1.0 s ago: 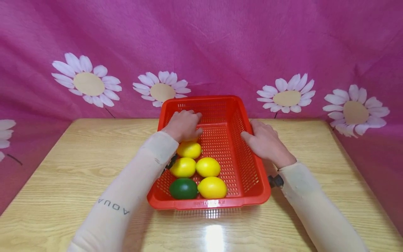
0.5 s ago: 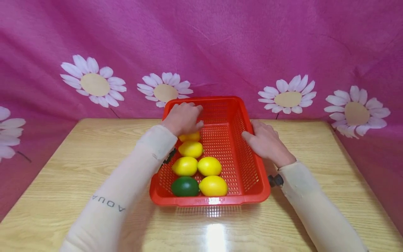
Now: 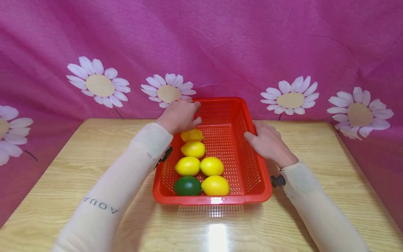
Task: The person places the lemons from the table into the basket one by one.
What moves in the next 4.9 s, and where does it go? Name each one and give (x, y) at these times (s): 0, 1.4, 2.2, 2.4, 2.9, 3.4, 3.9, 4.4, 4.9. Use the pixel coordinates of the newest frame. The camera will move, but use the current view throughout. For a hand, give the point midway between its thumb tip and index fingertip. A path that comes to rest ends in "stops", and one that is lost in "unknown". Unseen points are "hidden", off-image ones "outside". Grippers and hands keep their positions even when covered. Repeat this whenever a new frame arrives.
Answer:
left hand: (201, 116) (182, 114) (172, 116) (171, 117) (168, 119) (166, 127) (167, 132) (173, 135) (176, 131)

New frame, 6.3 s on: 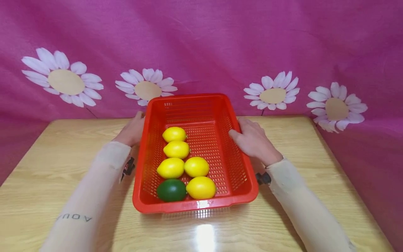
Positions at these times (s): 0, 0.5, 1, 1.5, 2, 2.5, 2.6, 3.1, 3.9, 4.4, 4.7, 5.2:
yellow lemon: hidden hidden hidden (133, 121) (136, 110) (150, 110) (153, 110) (170, 117) (191, 129) (198, 136) (199, 141) (201, 146)

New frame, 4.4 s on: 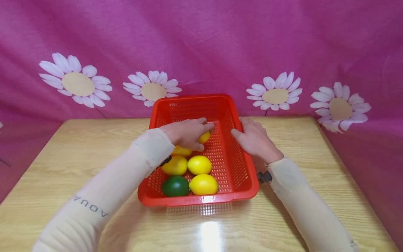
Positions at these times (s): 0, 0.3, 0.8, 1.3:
yellow lemon: (201, 136) (203, 140) (204, 145) (203, 147)
left hand: (213, 139) (214, 144) (215, 149) (214, 146)

